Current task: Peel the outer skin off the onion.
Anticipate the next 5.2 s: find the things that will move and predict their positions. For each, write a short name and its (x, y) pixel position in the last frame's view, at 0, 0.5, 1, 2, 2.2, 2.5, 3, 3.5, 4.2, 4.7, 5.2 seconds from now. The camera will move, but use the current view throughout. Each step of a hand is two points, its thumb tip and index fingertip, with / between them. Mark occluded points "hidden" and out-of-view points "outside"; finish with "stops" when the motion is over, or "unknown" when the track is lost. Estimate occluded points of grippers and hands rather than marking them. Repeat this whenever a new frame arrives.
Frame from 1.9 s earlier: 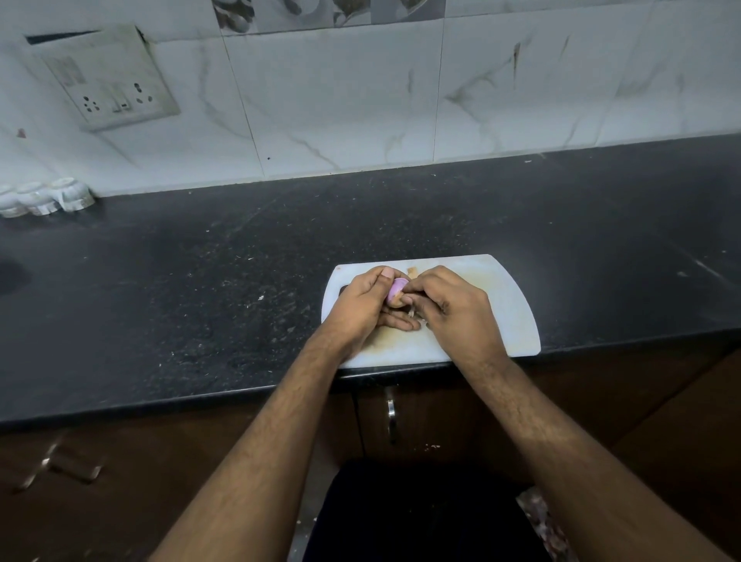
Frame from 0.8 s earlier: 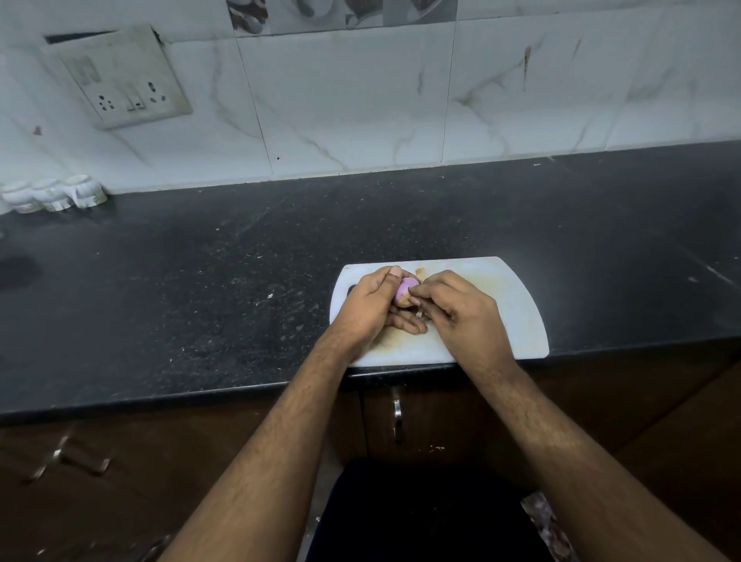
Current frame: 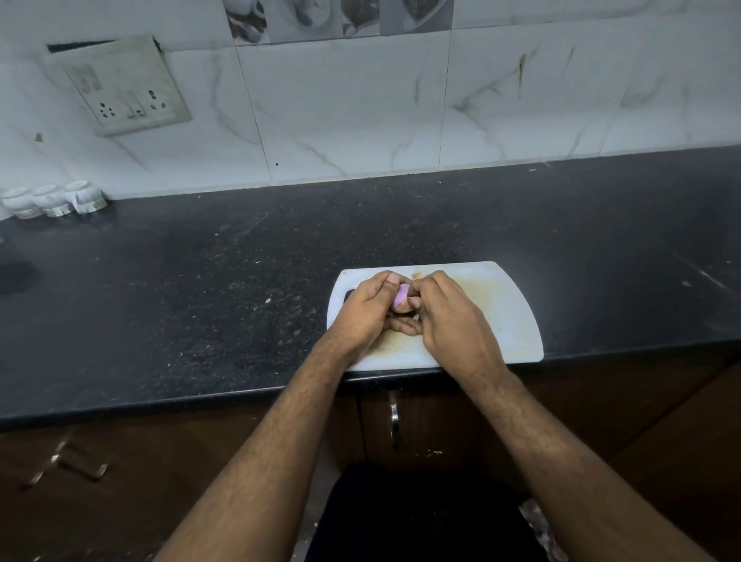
small red onion: (402, 297) (395, 289) (400, 295) (404, 283) (406, 285) (404, 284) (418, 297) (404, 283) stops
left hand: (394, 275)/(414, 294) (382, 266)/(404, 285) (386, 275)/(408, 289) (413, 289)/(413, 270) (415, 291)/(409, 273) (407, 284)/(409, 278) (418, 300)/(422, 286) (408, 279)/(413, 275) (402, 284)/(414, 282) (395, 276)/(411, 285) (410, 285)/(411, 277)
right hand: (423, 307)/(414, 297) (428, 296)/(410, 281) (419, 307)/(410, 299) (421, 287)/(419, 288) (427, 283)/(420, 275) (424, 290)/(421, 274) (437, 283)/(432, 280) (421, 288)/(419, 287) (421, 293)/(421, 294) (419, 283)/(418, 278) (422, 285)/(422, 285)

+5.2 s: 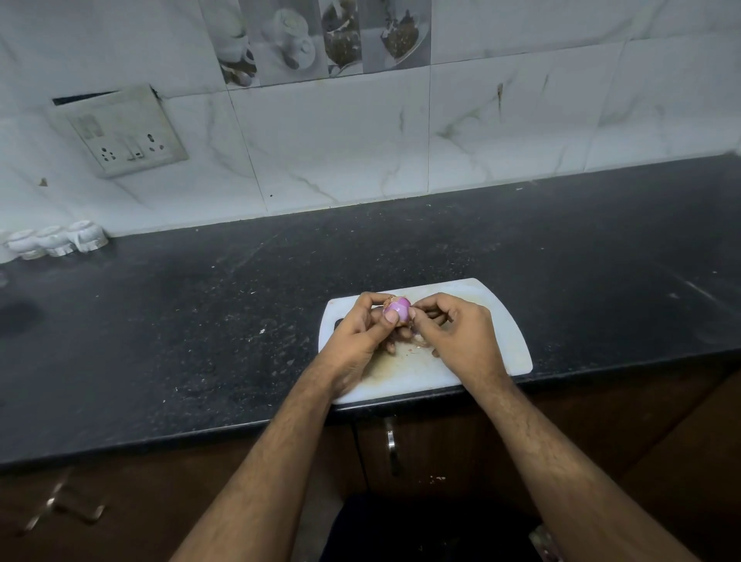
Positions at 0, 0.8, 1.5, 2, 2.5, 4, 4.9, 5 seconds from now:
left hand: (398, 310)/(400, 302) (395, 313)/(393, 306) (385, 304)/(402, 300) (388, 308)/(405, 305) (392, 308)/(411, 306) (409, 313)/(412, 308) (394, 301)/(396, 310) (389, 298)/(400, 313)
right hand: (411, 310)/(411, 310) (421, 311)/(420, 316) (409, 313)/(406, 306) (409, 318)/(407, 312) (417, 313)/(421, 320) (430, 299)/(430, 309) (412, 310)/(409, 297) (413, 313)/(407, 300)

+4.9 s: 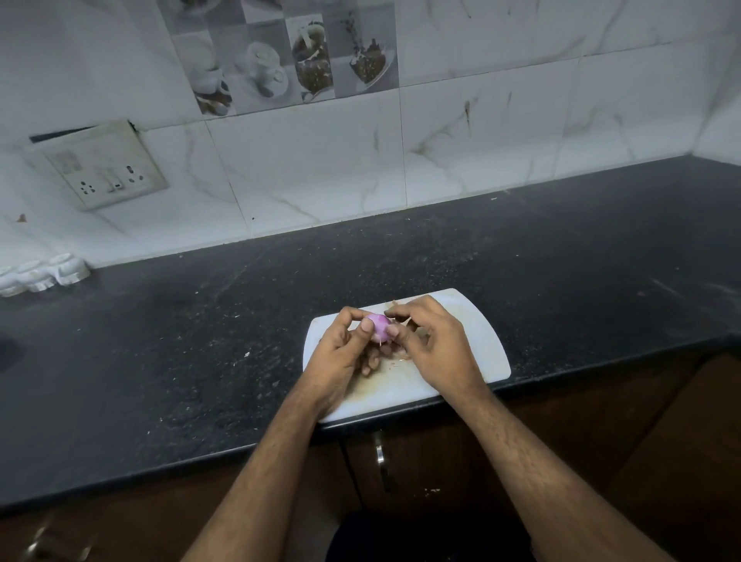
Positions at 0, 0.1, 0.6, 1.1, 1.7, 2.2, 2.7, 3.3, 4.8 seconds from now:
left hand: (373, 317)/(377, 325) (368, 314)/(381, 328) (371, 312)/(388, 332) (371, 327)/(382, 319) (368, 321)/(377, 326) (371, 322)/(380, 329) (380, 329)/(377, 329) (385, 332)/(378, 330) (371, 321)/(376, 305)
right hand: (391, 324)/(388, 311) (392, 327)/(386, 315) (395, 332)/(388, 322) (400, 320)/(400, 330) (380, 326)/(383, 320) (380, 336)/(375, 327) (386, 333)/(382, 325) (388, 334)/(392, 333) (399, 321)/(386, 306)

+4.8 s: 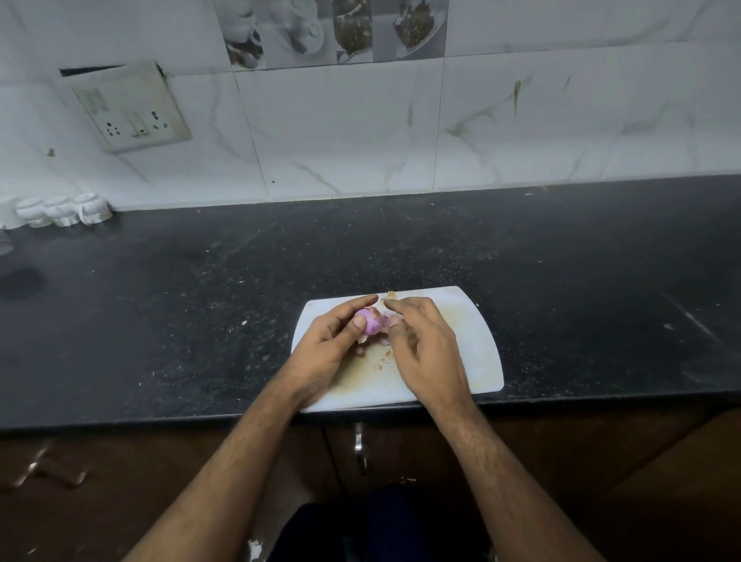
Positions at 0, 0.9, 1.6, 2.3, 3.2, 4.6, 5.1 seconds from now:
left hand: (367, 313)/(376, 296) (369, 324)/(375, 309) (367, 317)/(377, 301) (379, 335)/(379, 300) (378, 331)/(378, 306) (372, 323)/(384, 308) (368, 312)/(378, 310)
right hand: (396, 317)/(386, 300) (389, 327)/(388, 328) (399, 317)/(394, 305) (386, 324)/(383, 305) (385, 327)/(388, 315) (401, 324)/(400, 324) (380, 323)/(388, 303)

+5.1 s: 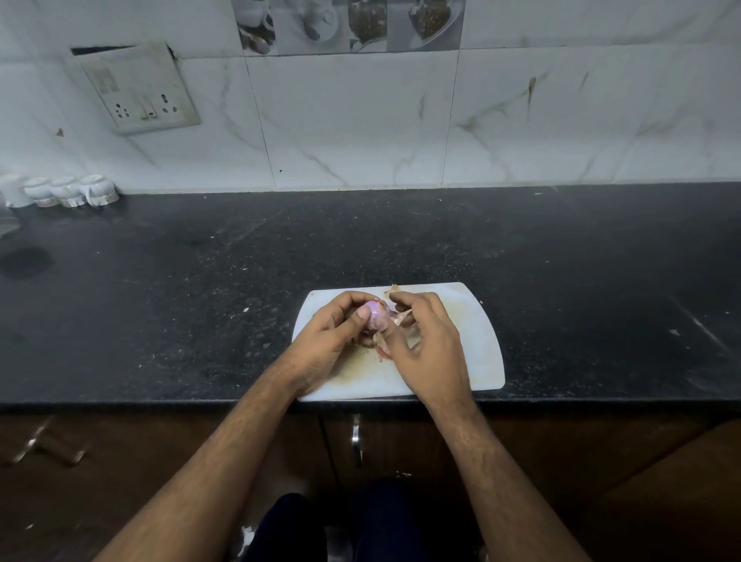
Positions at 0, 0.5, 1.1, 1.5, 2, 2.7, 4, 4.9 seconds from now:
left hand: (372, 304)/(381, 302) (368, 305)/(385, 302) (369, 300)/(389, 309) (356, 299)/(382, 299) (365, 306)/(384, 305) (356, 303)/(379, 300) (371, 312)/(378, 310) (369, 306)/(390, 313)
right hand: (383, 315)/(391, 295) (392, 319)/(389, 312) (382, 329)/(389, 324) (405, 314)/(404, 312) (378, 317)/(394, 303) (409, 323)/(397, 295) (411, 312)/(407, 308) (386, 328)/(388, 309)

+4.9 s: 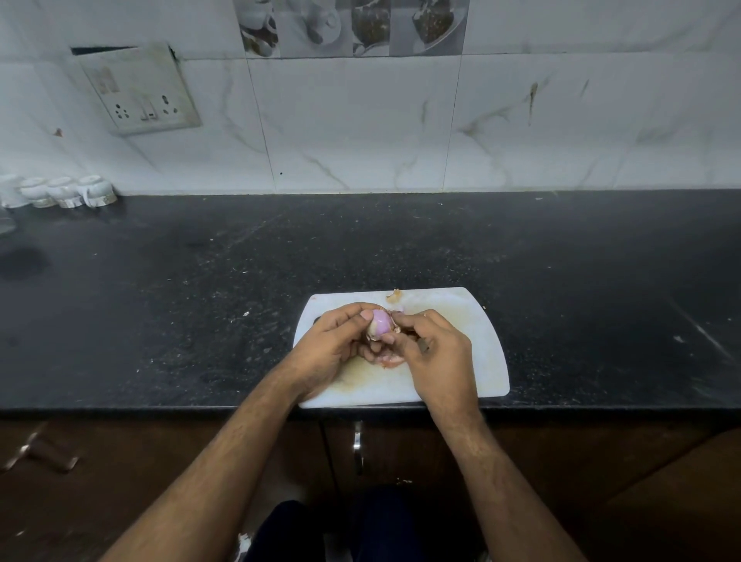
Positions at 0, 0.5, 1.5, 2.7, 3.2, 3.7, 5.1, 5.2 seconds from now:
left hand: (372, 311)/(393, 318) (364, 323)/(397, 321) (369, 310)/(392, 311) (389, 341)/(380, 326) (388, 334)/(386, 306) (389, 327)/(393, 302) (388, 352)/(384, 320) (384, 350)/(378, 317)
right hand: (389, 333)/(391, 315) (408, 315)/(406, 316) (398, 318)/(397, 299) (398, 324)/(397, 330) (405, 316)/(403, 303) (397, 335)/(394, 322) (397, 331)/(403, 338) (394, 338)/(399, 345)

